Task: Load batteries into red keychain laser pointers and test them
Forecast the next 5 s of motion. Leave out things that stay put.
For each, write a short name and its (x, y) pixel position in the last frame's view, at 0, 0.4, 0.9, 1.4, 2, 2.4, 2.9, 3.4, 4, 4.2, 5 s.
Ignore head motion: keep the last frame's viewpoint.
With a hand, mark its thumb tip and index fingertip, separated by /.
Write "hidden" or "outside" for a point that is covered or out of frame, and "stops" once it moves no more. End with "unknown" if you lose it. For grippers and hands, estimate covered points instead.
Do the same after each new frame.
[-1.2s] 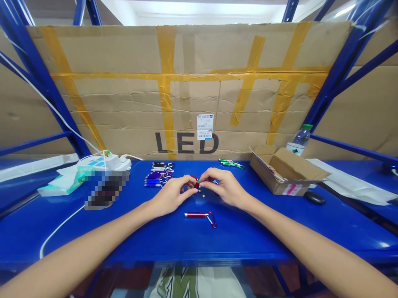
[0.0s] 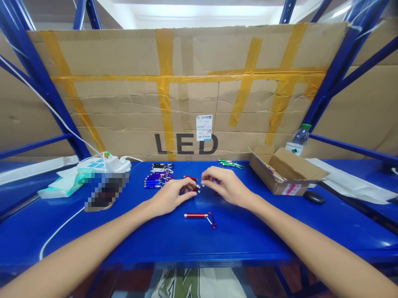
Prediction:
left hand: (197, 193)/(197, 189) (197, 193)/(197, 189) (195, 188)/(194, 183) (196, 191)/(195, 187) (200, 197)/(200, 195) (201, 198)/(202, 196) (201, 194)/(200, 189) (197, 188)/(197, 184) (196, 189)/(199, 185) (195, 183)/(198, 187) (196, 181)/(191, 199)
right hand: (203, 182)/(203, 184) (200, 188)/(200, 191) (204, 193)/(200, 197) (203, 185)/(205, 186) (202, 189)/(203, 192) (202, 193)/(205, 191) (202, 187)/(202, 188) (215, 181)/(220, 184) (202, 184)/(206, 186) (202, 185)/(204, 185) (202, 189)/(200, 189)

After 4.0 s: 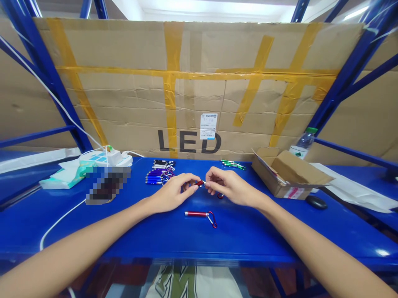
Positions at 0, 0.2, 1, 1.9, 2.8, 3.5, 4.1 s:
red keychain laser pointer: (195, 183) (195, 182) (191, 188) (193, 188) (192, 187) (196, 193) (191, 186)
left hand: (197, 187)/(201, 183) (197, 182)/(200, 185) (199, 179)/(192, 197) (195, 189)/(195, 192) (197, 188)/(194, 191) (197, 196)/(198, 198) (198, 186)/(196, 190)
right hand: (205, 183)/(208, 185) (204, 183)/(207, 184) (204, 188)/(202, 188) (201, 189)/(203, 191) (202, 186)/(202, 192) (202, 193)/(207, 197) (202, 188)/(206, 196)

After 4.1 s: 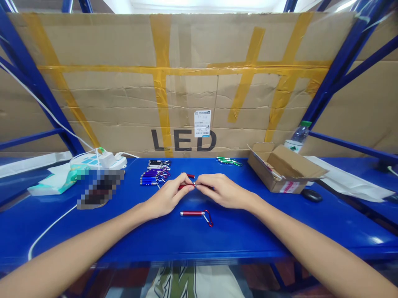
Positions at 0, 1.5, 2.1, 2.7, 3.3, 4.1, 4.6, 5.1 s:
red keychain laser pointer: (187, 185) (185, 183) (187, 182) (185, 179) (194, 201) stops
red keychain laser pointer: (190, 176) (190, 176) (190, 176) hidden hidden (185, 182) (189, 185) (188, 181)
red carabiner clip: (202, 187) (201, 186) (202, 177) (201, 177) (209, 210) stops
left hand: (193, 185)/(192, 189) (195, 183)/(190, 188) (193, 180)/(193, 190) (190, 177)/(191, 180) (187, 183)/(196, 178) (192, 185)/(192, 181) (194, 190)/(195, 186) (192, 184)/(195, 180)
right hand: (197, 187)/(202, 194) (195, 188)/(196, 190) (198, 178)/(197, 185) (200, 179)/(193, 178) (205, 179)/(195, 177) (203, 186)/(201, 190) (201, 186)/(203, 189) (198, 177)/(198, 178)

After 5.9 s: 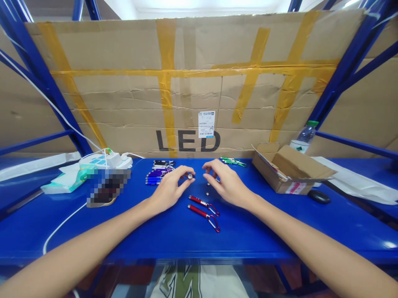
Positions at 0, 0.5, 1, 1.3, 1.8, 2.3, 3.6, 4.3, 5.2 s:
red keychain laser pointer: (188, 176) (189, 178) (191, 183) (193, 184) (192, 181) (191, 181) (192, 179) (189, 187) (194, 187)
silver button battery: (207, 194) (206, 194) (203, 186) (201, 181) hidden hidden hidden hidden hidden
left hand: (194, 179)/(196, 175) (195, 182)/(194, 178) (196, 187)/(197, 183) (198, 187)/(200, 184) (196, 183)/(199, 180) (195, 184)/(200, 180) (195, 181)/(199, 180) (197, 178)/(190, 193) (195, 190)/(200, 185)
right hand: (205, 175)/(203, 172) (207, 192)/(205, 192) (204, 181)/(204, 183) (203, 180)/(204, 184) (207, 175)/(201, 175) (208, 182)/(208, 183) (210, 171)/(210, 175) (203, 181)/(201, 183) (201, 188)/(206, 191)

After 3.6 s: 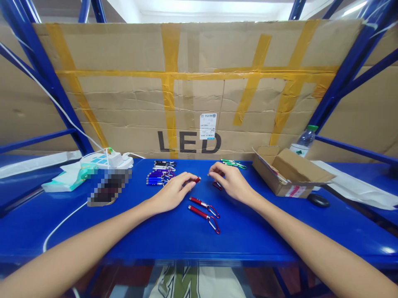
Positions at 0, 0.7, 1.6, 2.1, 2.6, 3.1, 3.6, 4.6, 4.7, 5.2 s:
red keychain laser pointer: (193, 180) (190, 188) (195, 188) (190, 181) (189, 182) (189, 181) (191, 185) (190, 179) (190, 179) (198, 193)
red carabiner clip: (217, 185) hidden hidden (217, 184) (212, 183) (206, 182) (208, 186) (207, 179) (207, 179) (213, 201)
left hand: (195, 182)/(199, 182) (198, 179)/(190, 194) (195, 191)/(200, 186) (196, 182)/(197, 182) (196, 182)/(197, 182) (197, 182)/(197, 180) (199, 187)/(201, 185) (197, 181)/(199, 180) (196, 179)/(198, 179) (201, 194)/(207, 188)
right hand: (210, 173)/(211, 176) (204, 182)/(202, 184) (201, 190)/(206, 192) (216, 185)/(220, 186) (212, 182)/(208, 178) (205, 185)/(198, 186) (203, 188)/(195, 187) (203, 182)/(199, 186) (203, 183)/(198, 187) (214, 179)/(211, 186)

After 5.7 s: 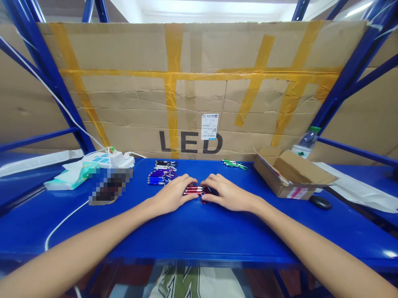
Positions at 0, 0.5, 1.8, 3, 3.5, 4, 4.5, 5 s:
red keychain laser pointer: (195, 193) (201, 195) (207, 190) stops
red keychain laser pointer: (195, 190) (204, 190) stops
red keychain laser pointer: (195, 188) (204, 184) (207, 180) (204, 185) stops
left hand: (199, 195)/(199, 185) (198, 193)/(192, 185) (173, 152)/(188, 161) stops
right hand: (202, 197)/(201, 190) (204, 198)/(205, 196) (205, 184)/(204, 187) (206, 191)/(201, 192) stops

